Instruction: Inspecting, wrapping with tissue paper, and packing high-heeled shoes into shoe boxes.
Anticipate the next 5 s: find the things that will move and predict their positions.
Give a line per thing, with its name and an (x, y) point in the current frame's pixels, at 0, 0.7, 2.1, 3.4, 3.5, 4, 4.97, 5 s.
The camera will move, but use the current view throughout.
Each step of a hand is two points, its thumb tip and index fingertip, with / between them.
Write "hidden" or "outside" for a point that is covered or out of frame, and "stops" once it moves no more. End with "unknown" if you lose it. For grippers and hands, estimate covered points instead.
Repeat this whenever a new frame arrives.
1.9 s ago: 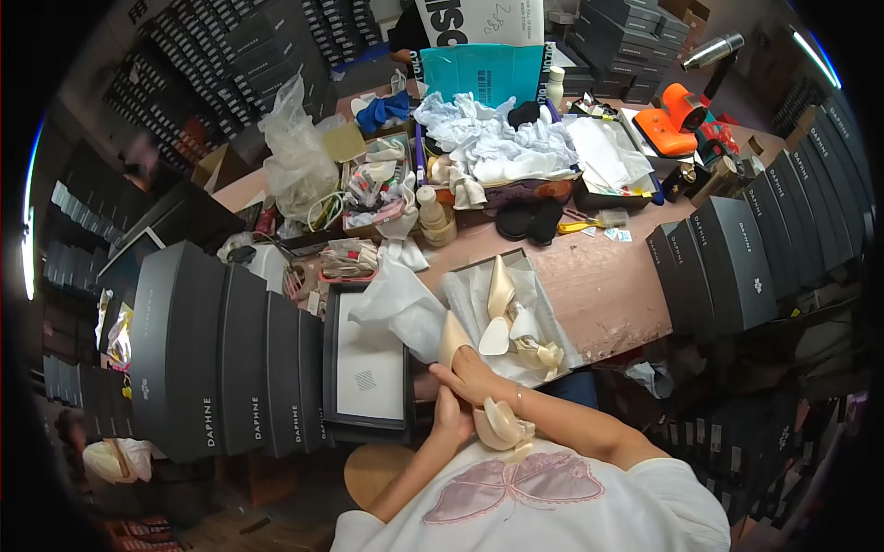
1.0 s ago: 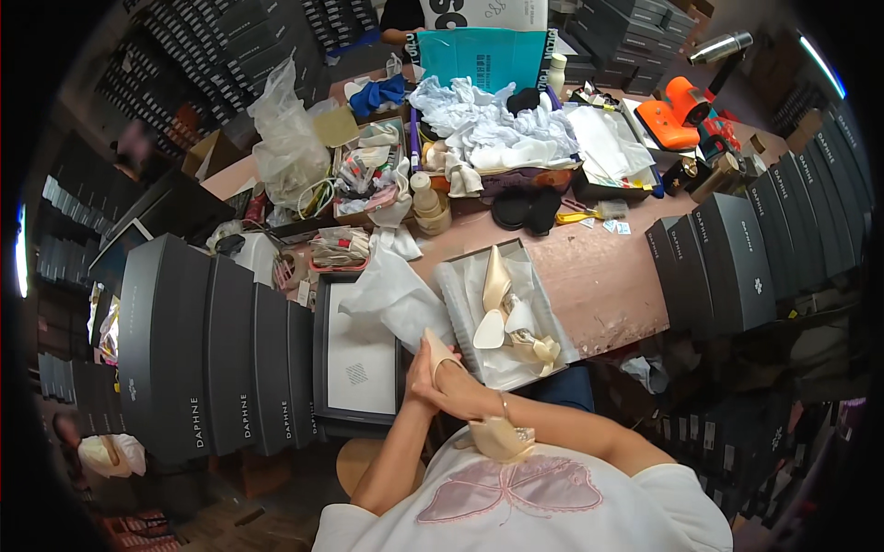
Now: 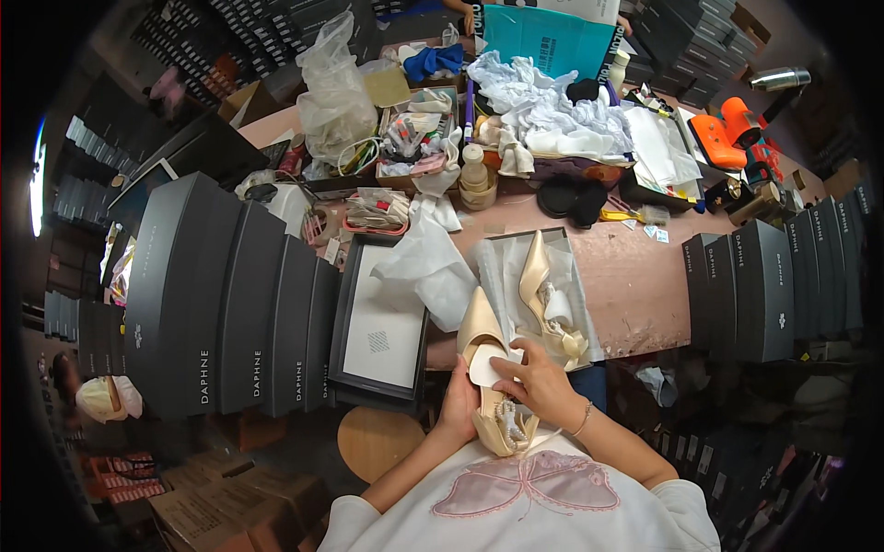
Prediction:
cream high-heeled shoe: (488, 373) (498, 361) (522, 367) (624, 297) (620, 301) (655, 285) (588, 312) (587, 310)
cream high-heeled shoe: (541, 298) (541, 298) (541, 298) (517, 301) (521, 298) (545, 293) (521, 325) (521, 324)
white toe insert pad: (489, 366) (487, 346) hidden hidden hidden hidden hidden hidden
crumpled paper shoe stuffing: (557, 304) (551, 308) (516, 334) (612, 291) (609, 293) (643, 258) hidden hidden
left hand: (454, 354)/(490, 346) (495, 363)/(505, 361) (494, 341)/(531, 349) (530, 335)/(540, 329) (528, 335)/(542, 330) (553, 323)/(571, 300) (517, 305)/(537, 311) (517, 304)/(538, 309)
right hand: (499, 386)/(497, 363) (548, 324)/(550, 303) (514, 352)/(523, 321) (611, 340)/(606, 315) (601, 338)/(599, 314) (622, 311)/(625, 292) (589, 296)/(554, 308) (589, 295)/(554, 308)

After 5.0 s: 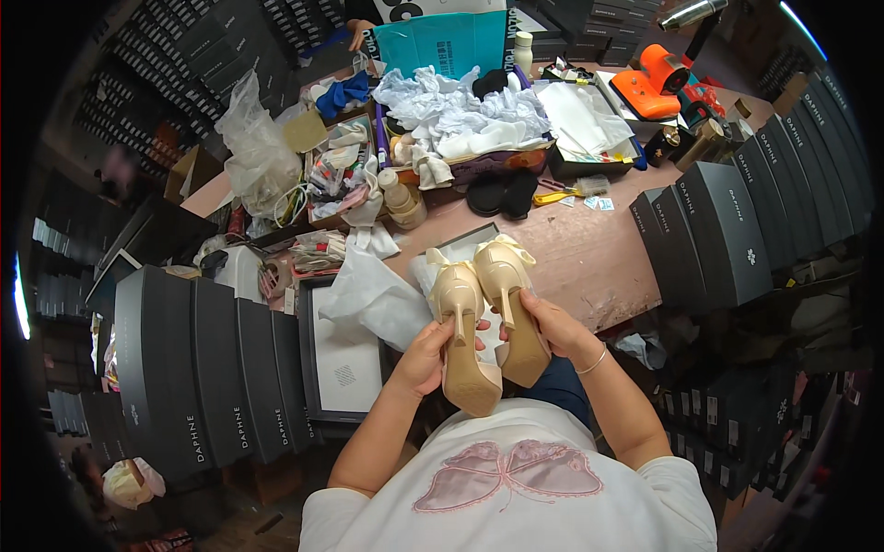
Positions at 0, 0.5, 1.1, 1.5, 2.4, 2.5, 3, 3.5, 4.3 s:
cream high-heeled shoe: (512, 306) (526, 280) (543, 275) (586, 298) (577, 267) stops
cream high-heeled shoe: (463, 331) (473, 292) (491, 284) (514, 296) (495, 394) (501, 397) (563, 307) (478, 359) (459, 329)
white tissue shoe bag: (372, 295) (372, 295) (372, 295) (372, 295) (372, 295) (372, 295) (388, 225) (368, 277) (335, 282)
left hand: (452, 314)/(477, 313) (476, 307)/(494, 305) (494, 301)/(509, 297) (519, 324)/(526, 315) (417, 343)/(397, 302) (327, 310)/(313, 301) (454, 293)/(440, 294) (375, 323)/(376, 315) (344, 345)/(338, 312)
right hand: (525, 287)/(497, 307) (540, 307)/(517, 302) (563, 297)/(537, 305) (621, 323)/(572, 314) (554, 418)/(525, 400) (557, 423)/(530, 405) (671, 383)/(602, 318) (576, 383)/(528, 361) (506, 349)/(478, 323)

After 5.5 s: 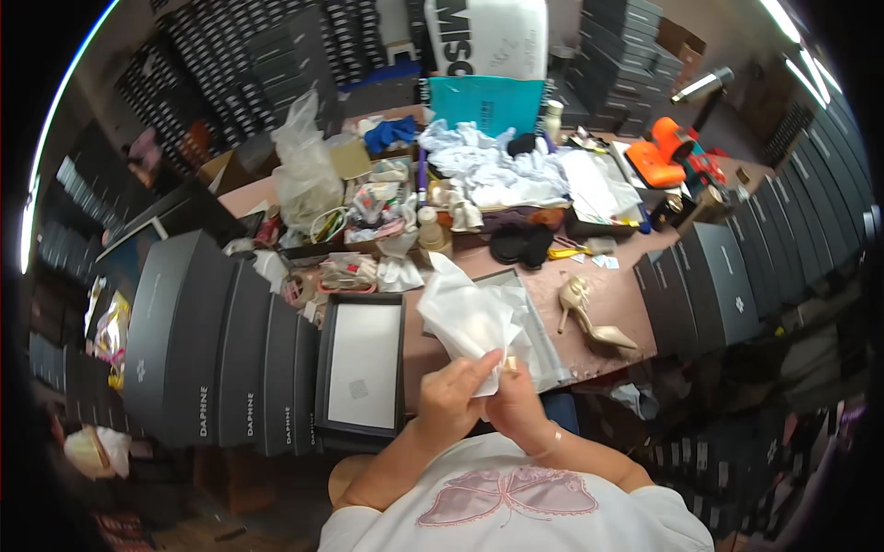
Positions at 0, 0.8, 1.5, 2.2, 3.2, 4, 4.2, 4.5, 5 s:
cream high-heeled shoe: (587, 319) (587, 319) (587, 319) (588, 317) (583, 326) (518, 365) (529, 364) (538, 351) (576, 328)
cream high-heeled shoe: (486, 338) (462, 325) (488, 341) (516, 358) stops
white tissue shoe bag: (467, 317) (465, 331) (617, 313) (513, 343) stops
white tissue shoe bag: hidden hidden (494, 340) (431, 299) (439, 299) (436, 320) (437, 316) (521, 324) (610, 321)
left hand: (487, 382)/(499, 351) (441, 375)/(459, 368) (504, 274)/(505, 273) (466, 344)/(462, 343) (461, 350)/(468, 329) (428, 371)/(435, 335) (464, 374)/(471, 335) (552, 410)/(582, 378) (563, 425)/(584, 401)
right hand: (485, 372)/(481, 353) (454, 398)/(447, 375) (629, 335)/(623, 319) (582, 340)/(592, 330) (582, 365)/(591, 347) (580, 348)/(542, 349) (588, 356)/(550, 355) (568, 362)/(552, 344) (598, 349)/(592, 343)

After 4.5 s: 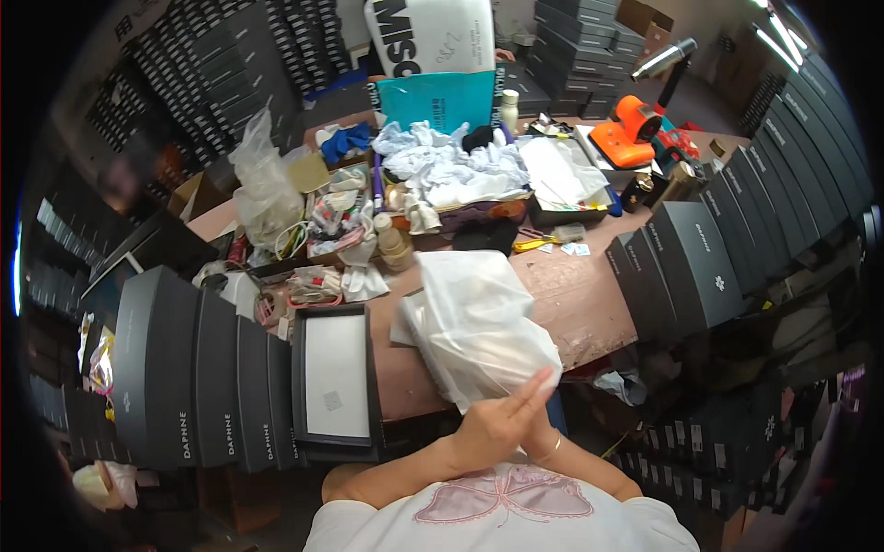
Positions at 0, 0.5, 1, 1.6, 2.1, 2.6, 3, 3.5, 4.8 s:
cream high-heeled shoe: (497, 352) (540, 323) (568, 302) hidden hidden hidden hidden hidden hidden
cream high-heeled shoe: (478, 360) (478, 360) (449, 348) hidden hidden hidden hidden hidden hidden
white tissue shoe bag: (472, 346) (472, 346) (448, 343) hidden hidden hidden hidden hidden hidden
white tissue shoe bag: (481, 324) (582, 308) (567, 298) (567, 298) (575, 297) (476, 356) (456, 334) (450, 336) hidden
dark gray shoe box lid: (336, 378) (336, 378) (336, 378) (336, 378) (336, 378) (336, 378) (336, 378) (336, 378) (447, 351)
white foam liner sheet: (438, 324) (438, 324) (424, 348) (434, 332) (467, 347) (434, 336) (434, 336) (434, 336) hidden
left hand: (513, 413)/(538, 380) (536, 423)/(555, 396) (438, 391)/(445, 396) (472, 372)/(467, 364) (492, 365)/(481, 345) (487, 386)/(492, 370) (457, 334)/(438, 324) (492, 365)/(465, 349) (427, 381)/(423, 376)
right hand: (528, 362)/(513, 343) (568, 340)/(563, 334) (469, 379)/(471, 367) (509, 330)/(506, 316) (590, 282)/(589, 278) (525, 401)/(510, 401) (479, 364)/(489, 332) (512, 355)/(513, 363) (474, 338)/(486, 336)

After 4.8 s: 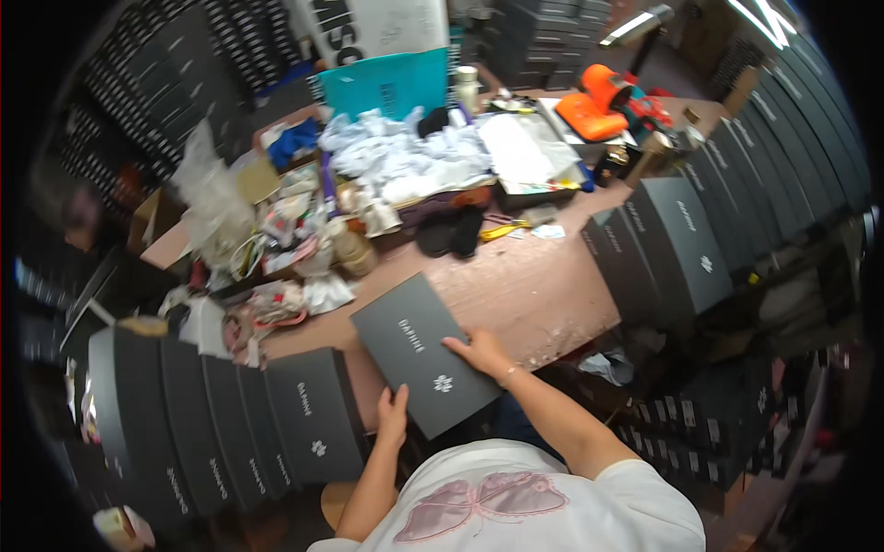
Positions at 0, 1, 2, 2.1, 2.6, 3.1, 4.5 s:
cream high-heeled shoe: hidden hidden hidden hidden hidden (453, 360) (418, 420)
dark gray shoe box base: (318, 421) (318, 421) (469, 359) (459, 357) stops
dark gray shoe box lid: (312, 411) (312, 411) (467, 342) (437, 348) (349, 391) stops
white foam liner sheet: hidden hidden hidden hidden (470, 359) (388, 389) (381, 373)
white tissue shoe bag: hidden hidden hidden hidden hidden (455, 357) (401, 399)
left hand: (407, 389)/(402, 382) (333, 413)/(326, 400) (421, 376)/(437, 369) (392, 382)/(385, 364) (338, 418)/(307, 396) (495, 408)/(483, 379) (386, 402)/(396, 388)
right hand: (450, 340)/(463, 333) (439, 372)/(439, 337) (528, 328)/(513, 337) (487, 352)/(479, 353) (515, 378)/(517, 358) (420, 446)/(409, 430) (420, 395)/(406, 372)

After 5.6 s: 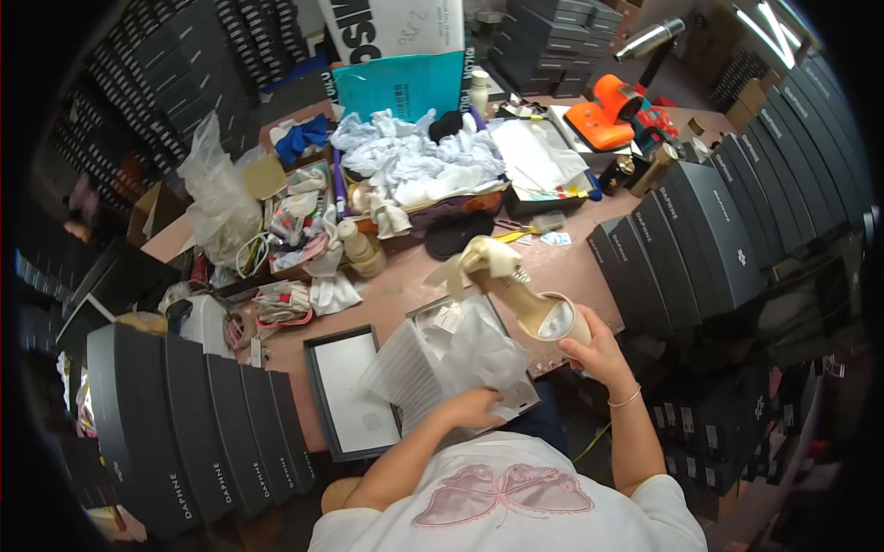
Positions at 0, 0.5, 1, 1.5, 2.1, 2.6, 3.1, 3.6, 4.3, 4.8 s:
cream high-heeled shoe: (522, 294) (449, 416) (455, 418) (446, 404) (437, 412) (438, 412) (436, 423) (444, 421) (449, 405) (445, 410)
white tissue shoe bag: (477, 352) (470, 363) (460, 381) stops
crumpled paper shoe stuffing: (555, 322) (442, 383) hidden hidden hidden hidden hidden hidden hidden hidden
white toe insert pad: hidden hidden hidden (429, 387) (454, 364) (476, 342) (476, 342) (476, 342) (443, 405) (430, 393)
left hand: (493, 400)/(498, 388) (418, 383)/(467, 395) (417, 405)/(446, 391) (412, 393)/(446, 388) (399, 402)/(436, 393) (399, 402)/(431, 388) (386, 371)/(414, 370) (404, 368)/(427, 366) (431, 391)/(451, 385) (426, 396)/(440, 388)
right hand: (558, 341)/(560, 313) (462, 389)/(450, 367) (431, 404)/(436, 392) (485, 358)/(484, 356) (486, 388)/(483, 380) (396, 398)/(415, 400) (389, 404)/(403, 400) (448, 429)/(441, 422) (471, 403)/(460, 393) (453, 403)/(455, 395)

